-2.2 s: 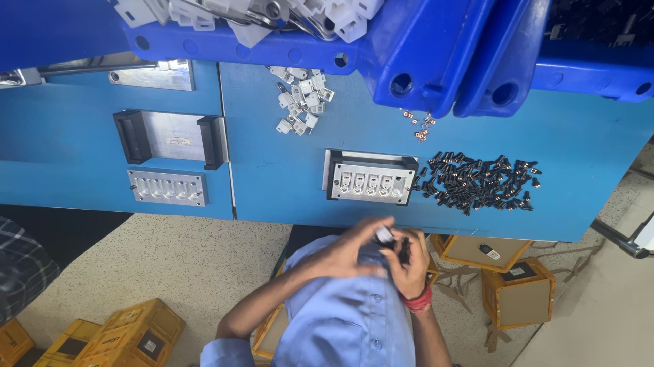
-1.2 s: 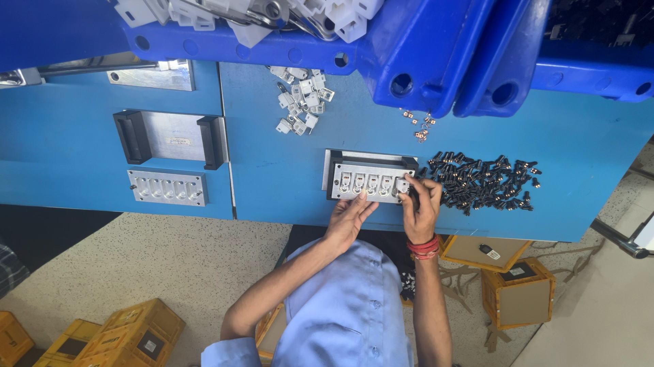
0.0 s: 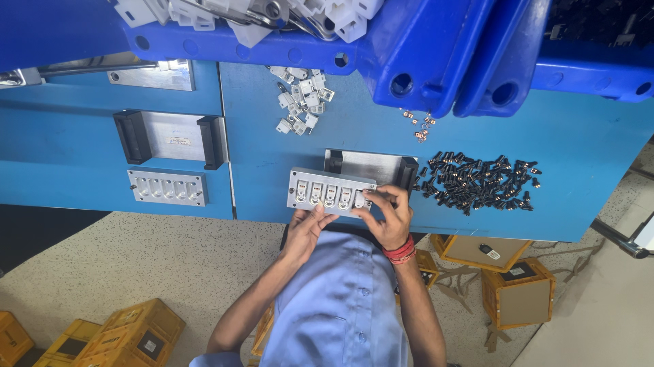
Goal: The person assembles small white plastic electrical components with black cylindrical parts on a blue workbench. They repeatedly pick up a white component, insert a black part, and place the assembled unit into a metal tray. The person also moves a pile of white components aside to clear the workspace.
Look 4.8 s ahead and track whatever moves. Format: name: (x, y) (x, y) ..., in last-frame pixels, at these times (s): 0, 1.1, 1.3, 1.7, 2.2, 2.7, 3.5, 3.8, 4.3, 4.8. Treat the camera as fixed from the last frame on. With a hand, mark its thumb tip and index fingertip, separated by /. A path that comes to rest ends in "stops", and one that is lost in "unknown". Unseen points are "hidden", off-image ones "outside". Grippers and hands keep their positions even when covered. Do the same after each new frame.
five-slot metal tray: (331, 194) (161, 145) stops
five-slot metal tray: (168, 188) (168, 188) (168, 188) (179, 191) (370, 187) stops
thin black hand tool: (377, 212) (397, 225) (399, 228) (407, 223) (416, 223) (424, 203) (394, 255) (390, 250) (400, 254) (382, 260)
small white plastic housing: (361, 200) (191, 147) stops
small white plastic housing: hidden hidden hidden hidden hidden hidden (345, 208) (367, 237) (373, 241) (367, 236)
left hand: (319, 206)/(325, 200) (151, 156)/(161, 144) (184, 179)/(162, 163) (229, 216)/(201, 171) (409, 213)/(412, 161) (381, 176)/(367, 142) (352, 214)/(345, 204) (365, 243)/(374, 225) (371, 248)/(382, 234) (366, 241)/(377, 228)
right hand: (352, 212)/(368, 193) (384, 216)/(386, 210) (387, 219)/(389, 213) (397, 215)/(400, 210) (408, 213)/(408, 208) (414, 195)/(423, 189) (374, 246)/(381, 239) (368, 242)/(379, 232) (384, 245)/(389, 240) (377, 277)/(382, 276)

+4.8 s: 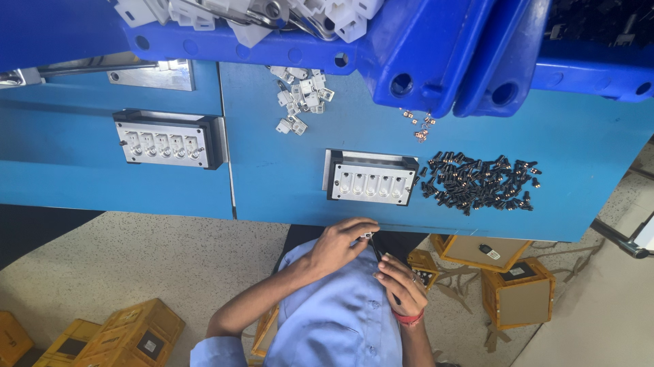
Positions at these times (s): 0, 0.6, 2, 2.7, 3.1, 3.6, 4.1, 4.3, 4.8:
thin black hand tool: (381, 260) (384, 250) (396, 239) (378, 244) (387, 247) (379, 262) (381, 263) (393, 254) (427, 201)
small white plastic housing: (366, 236) (345, 183) stops
small white plastic housing: hidden hidden (309, 184) (341, 211) (362, 227) (361, 230) (364, 232) (354, 205) (359, 183)
left hand: (365, 241)/(376, 228) (344, 198)/(343, 182) (318, 193)/(309, 186) (352, 235)/(360, 220) (361, 233)/(373, 218) (360, 235)/(372, 221) (354, 241)/(372, 226) (353, 212)/(357, 194) (332, 198)/(333, 187)
right hand: (376, 276)/(381, 276) (387, 268)/(390, 266) (382, 234)/(383, 227) (359, 242)/(360, 234) (385, 234)/(386, 225) (374, 265)/(374, 261) (374, 262)/(373, 259) (405, 266)/(404, 266) (425, 191)/(429, 180)

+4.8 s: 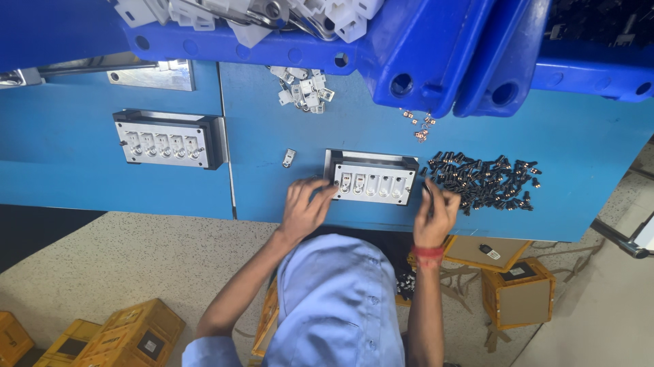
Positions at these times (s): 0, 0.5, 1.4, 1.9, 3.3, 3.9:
thin black hand tool: (428, 202) (416, 243) (381, 262) (380, 253) (426, 207) (399, 255)
small white plastic housing: (306, 181) (304, 178) (359, 235) (366, 232) (373, 185) (373, 185)
small white plastic housing: (289, 158) (289, 158) (289, 158) (289, 158) (356, 220) (381, 246)
left hand: (333, 199)/(334, 187) (302, 200)/(310, 187) (359, 241)/(369, 226) (353, 239)/(370, 222) (360, 227)/(359, 217) (373, 249)/(389, 240)
right hand: (425, 192)/(430, 181) (403, 231)/(407, 225) (379, 284)/(379, 280) (379, 270)/(379, 266) (418, 197)/(424, 191) (375, 250)/(388, 245)

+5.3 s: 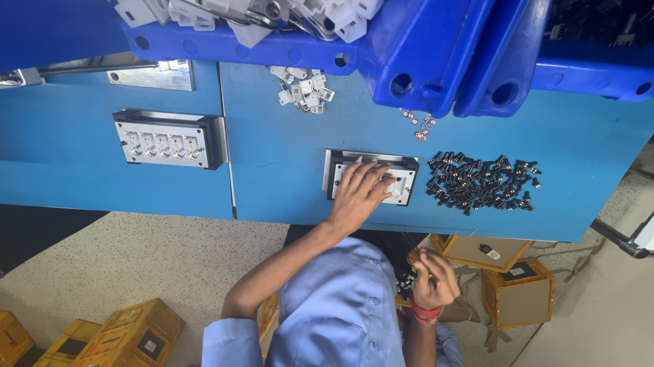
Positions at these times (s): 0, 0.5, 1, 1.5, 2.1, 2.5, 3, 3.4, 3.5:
five-slot metal tray: (373, 183) (373, 183) (373, 183) (373, 183) (373, 183) (373, 183) (373, 183) (373, 184) (369, 199)
thin black hand tool: (421, 265) (442, 177) (416, 248) (390, 260) (384, 264) (387, 258) (412, 209) (423, 210) (425, 217)
small white plastic housing: (360, 184) (360, 184) (360, 184) (360, 184) (360, 184) (360, 184) (360, 184) (360, 183) (354, 197)
small white plastic housing: (373, 185) (373, 185) (373, 185) (373, 185) (373, 185) (373, 185) (373, 185) (373, 184) (368, 200)
small white plastic housing: (386, 186) (386, 186) (386, 186) (386, 186) (386, 186) (386, 186) (386, 186) (386, 185) (382, 203)
small white plastic housing: hidden hidden (303, 153) (371, 246) (363, 230) (365, 230) (400, 194) (399, 187) (396, 206)
left hand: (391, 196)/(391, 176) (306, 110)/(284, 81) (303, 157)/(299, 148) (372, 255)/(383, 236) (361, 237)/(376, 221) (361, 241)/(379, 223) (358, 218)/(366, 203) (369, 199)/(369, 193) (360, 214)/(363, 206)
right hand: (417, 261)/(424, 256) (428, 168)/(435, 159) (398, 232)/(405, 232) (370, 257)/(380, 254) (380, 279)/(384, 275) (384, 275)/(384, 266) (390, 203)/(404, 188) (406, 208)/(422, 193) (417, 211)/(426, 201)

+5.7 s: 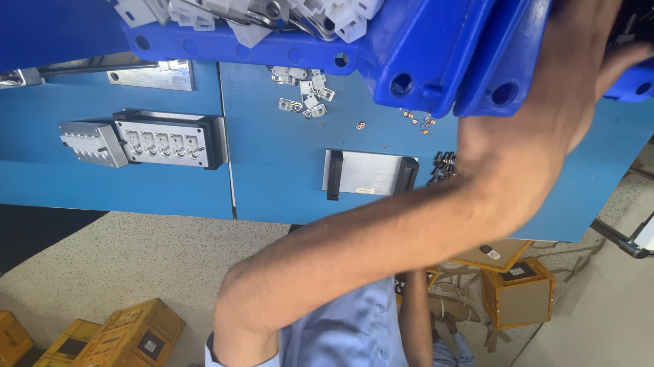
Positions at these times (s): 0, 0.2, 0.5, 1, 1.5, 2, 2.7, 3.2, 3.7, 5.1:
thin black hand tool: hidden hidden hidden (337, 130) (406, 246) hidden hidden (386, 252) hidden (376, 265)
right hand: (417, 219)/(422, 211) (423, 215)/(429, 208) (403, 180)/(409, 170) (324, 133)/(333, 122) (387, 238)/(393, 236) (369, 232)/(371, 222) (351, 235)/(357, 233) (368, 239)/(378, 238) (387, 222)/(393, 214) (360, 252)/(368, 245)

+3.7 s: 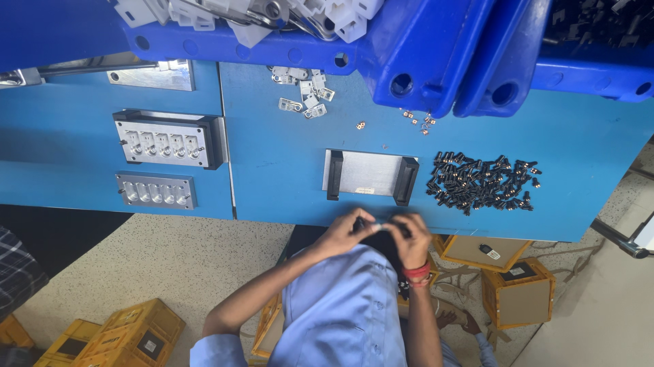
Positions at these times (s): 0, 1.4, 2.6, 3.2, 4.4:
thin black hand tool: hidden (377, 268) (365, 126) (380, 131) (406, 288)
left hand: (374, 230)/(370, 222) (359, 246)/(362, 250) (344, 213)/(354, 201) (340, 210)/(348, 204) (390, 286)/(385, 286)
right hand: (387, 224)/(394, 216) (361, 255)/(369, 248) (358, 132)/(359, 119) (367, 134)/(370, 121) (389, 290)/(389, 275)

